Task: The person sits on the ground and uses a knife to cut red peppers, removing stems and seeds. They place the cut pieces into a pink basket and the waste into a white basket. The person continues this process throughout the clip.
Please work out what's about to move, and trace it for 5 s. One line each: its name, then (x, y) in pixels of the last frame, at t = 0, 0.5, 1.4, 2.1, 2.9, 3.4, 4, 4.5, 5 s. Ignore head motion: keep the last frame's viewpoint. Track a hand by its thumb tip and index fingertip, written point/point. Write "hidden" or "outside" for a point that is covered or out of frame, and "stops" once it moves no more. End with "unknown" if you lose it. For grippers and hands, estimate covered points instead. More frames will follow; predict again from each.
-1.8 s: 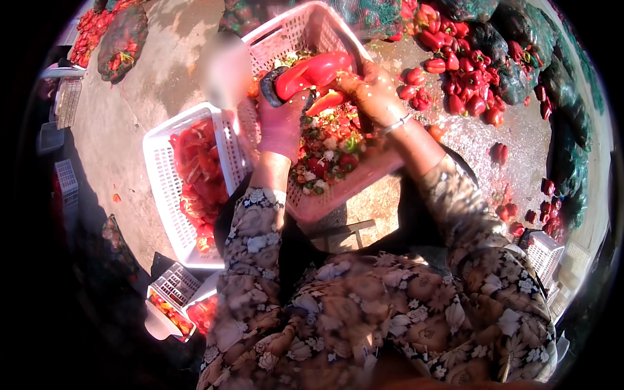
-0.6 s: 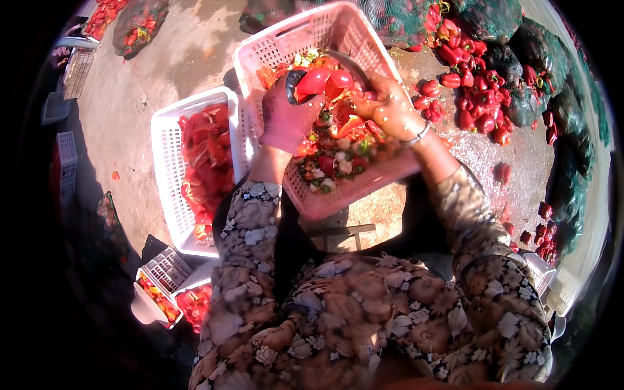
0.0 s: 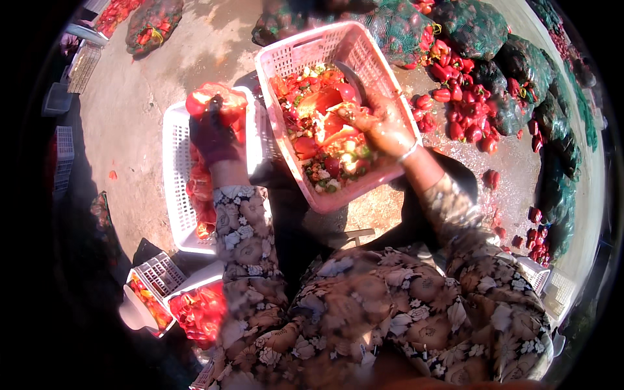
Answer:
curved knife: (353, 80) (270, 61) (473, 107) (379, 78) (426, 65) outside (303, 34) (296, 79) (313, 96)
glossy red bell pepper: hidden hidden (459, 106) (388, 71) (411, 73) (325, 66) (293, 53) (277, 57) (286, 68)
left hand: (203, 102)/(206, 99) (157, 141)/(152, 139) (316, 78)/(316, 62) (295, 98)/(294, 81) (347, 98)/(345, 69) (325, 77)/(315, 61) (301, 65)/(278, 54) (256, 64)/(255, 63) (284, 71)/(282, 71)
right hand: (342, 111)/(339, 94) (270, 87)/(278, 76) (466, 106)/(465, 110) (387, 91)/(389, 74) (418, 83)/(420, 65) outside/(392, 1) (315, 64)/(335, 59) (308, 111)/(323, 99) (322, 118)/(339, 113)

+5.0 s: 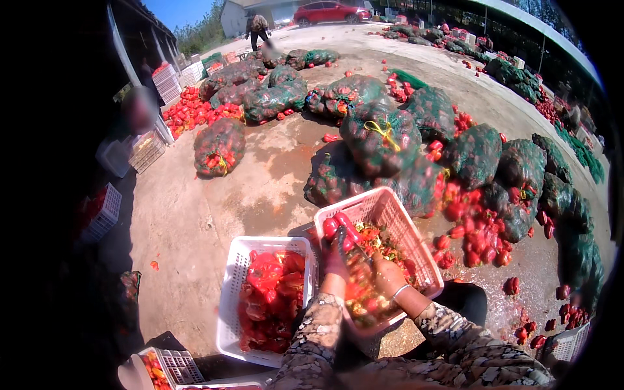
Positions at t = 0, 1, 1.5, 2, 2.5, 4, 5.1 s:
curved knife: (359, 251) (395, 219) (413, 209) (419, 198) (415, 203) (416, 206) (401, 226)
glossy red bell pepper: (339, 229) (384, 245) (392, 239) (392, 230) (390, 230) (395, 233) (390, 249)
left hand: (338, 231)/(336, 231) (380, 251)/(376, 239) (370, 234)/(377, 229) (376, 229)/(376, 222) (388, 235)/(380, 226) (379, 234)/(375, 229) (378, 246)/(360, 224)
right hand: (365, 267)/(377, 262) (394, 241)/(391, 241) (407, 232)/(400, 224) (409, 225)/(405, 218) (403, 237)/(405, 219) (410, 230)/(409, 225) (408, 254)/(406, 246)

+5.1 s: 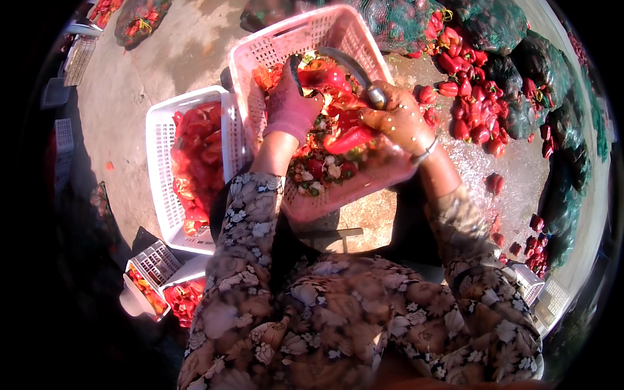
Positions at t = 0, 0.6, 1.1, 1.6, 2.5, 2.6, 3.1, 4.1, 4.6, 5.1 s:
curved knife: (355, 68) (368, 48) (360, 49) (371, 51) (187, 148) (184, 138) (448, 107) (354, 33) (269, 75) (260, 83)
glossy red bell pepper: (336, 102) (343, 82) (341, 83) (349, 83) (122, 119) (110, 170) hidden hidden hidden hidden
red bell pepper with green stem: (426, 95) (426, 95) (426, 95) (426, 95) (426, 95) (426, 95) (426, 95) (334, 73) (270, 71) (260, 79)
left hand: (320, 92)/(290, 60) (317, 87)/(306, 68) (309, 85)/(287, 64) (345, 101)/(331, 67) (121, 126)/(118, 124) (109, 170)/(104, 168) (239, 83)/(238, 64) (331, 72)/(316, 39) (228, 69)/(248, 59) (228, 74)/(241, 62)
right hand: (364, 116)/(362, 103) (361, 87)/(361, 74) (363, 86)/(367, 81) (369, 85)/(371, 82) (191, 161)/(201, 167) (191, 159)/(198, 155) (444, 109)/(450, 109) (352, 83)/(352, 58) (281, 108)/(295, 98) (271, 114)/(279, 103)

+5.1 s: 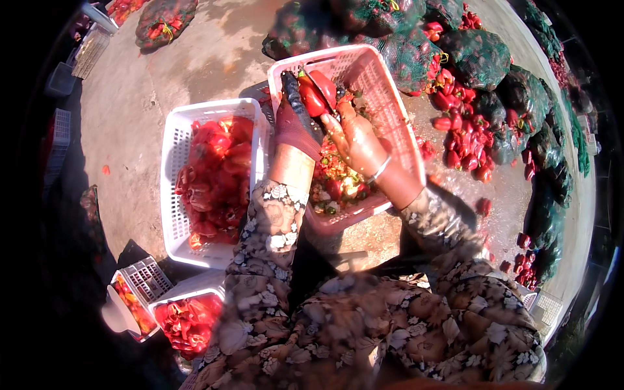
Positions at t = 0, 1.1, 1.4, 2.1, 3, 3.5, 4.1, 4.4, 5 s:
curved knife: (320, 95) (354, 98) (361, 99) (388, 85) (384, 88) (395, 101) (378, 97) (374, 104) (370, 106)
red bell pepper with green stem: (316, 93) (340, 86) (347, 91) (369, 116) (367, 138) (374, 106) (364, 117) (369, 126) (372, 129)
left hand: (297, 80)/(305, 74) (326, 69)/(335, 63) (328, 82)/(335, 75) (367, 127)/(371, 95) (361, 113)/(368, 103) (378, 111)/(368, 95) (377, 120)/(371, 103) (377, 129)/(376, 111) (373, 119)/(374, 112)
right hand: (327, 123)/(332, 116) (340, 114)/(342, 106) (368, 127)/(374, 117) (390, 128)/(383, 100) (393, 132)/(384, 110) (382, 119)/(391, 94) (379, 134)/(381, 103) (384, 138)/(383, 109) (388, 130)/(388, 109)

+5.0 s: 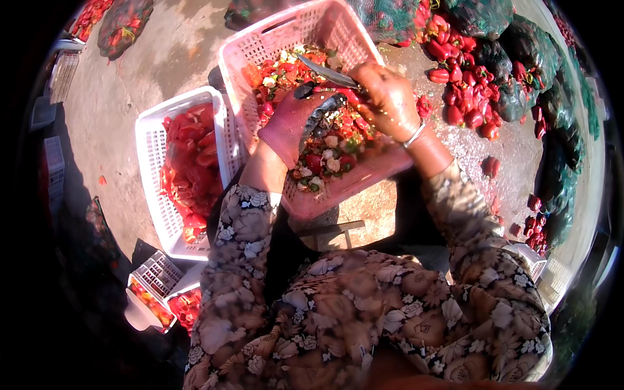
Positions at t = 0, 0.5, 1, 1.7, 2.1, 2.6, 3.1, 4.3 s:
curved knife: (330, 74) (370, 43) (332, 34) (171, 83) (452, 81) (468, 133) hidden (321, 39)
red bell pepper with green stem: (341, 97) (342, 82) (302, 83) hidden hidden hidden hidden hidden
red bell pepper with dark rotten patch: (473, 119) (473, 119) (473, 119) (473, 119) (473, 119) (473, 119) (473, 119) (314, 75)
left hand: (329, 93)/(332, 82) (323, 103)/(321, 88) (304, 95)/(291, 72) (131, 126)/(126, 122) (171, 92)/(174, 80) (248, 55)/(241, 50) (265, 50)/(260, 43) (272, 85)/(261, 61)
right hand: (358, 99)/(352, 75) (362, 81)/(367, 56) (319, 82)/(319, 67) (169, 120)/(186, 101) (437, 87)/(442, 87) (461, 136)/(465, 139) (462, 124)/(466, 133) (326, 68)/(313, 86)

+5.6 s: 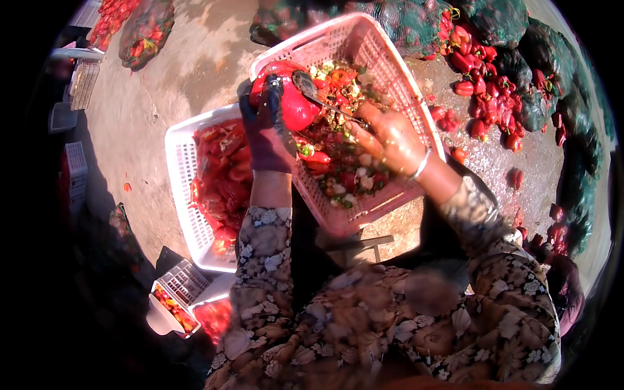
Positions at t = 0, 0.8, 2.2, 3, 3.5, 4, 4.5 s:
curved knife: (330, 106) (367, 67) (341, 105) (364, 58) (363, 81) (373, 68) (356, 87)
red bell pepper with dark rotten patch: (289, 96) (300, 108) (331, 131) (331, 97) (341, 101) (344, 101) (351, 93)
left hand: (280, 99)/(271, 83) (278, 100)/(283, 88) (316, 113)/(321, 98) (338, 104)/(317, 69) (341, 108)/(327, 84) (324, 101)/(306, 87) (337, 110)/(340, 93)
right hand: (352, 131)/(361, 123) (363, 87)/(364, 81) (366, 111)/(366, 96) (351, 99)/(348, 84) (365, 101)/(365, 74) (363, 99)/(360, 90) (364, 105)/(365, 78)

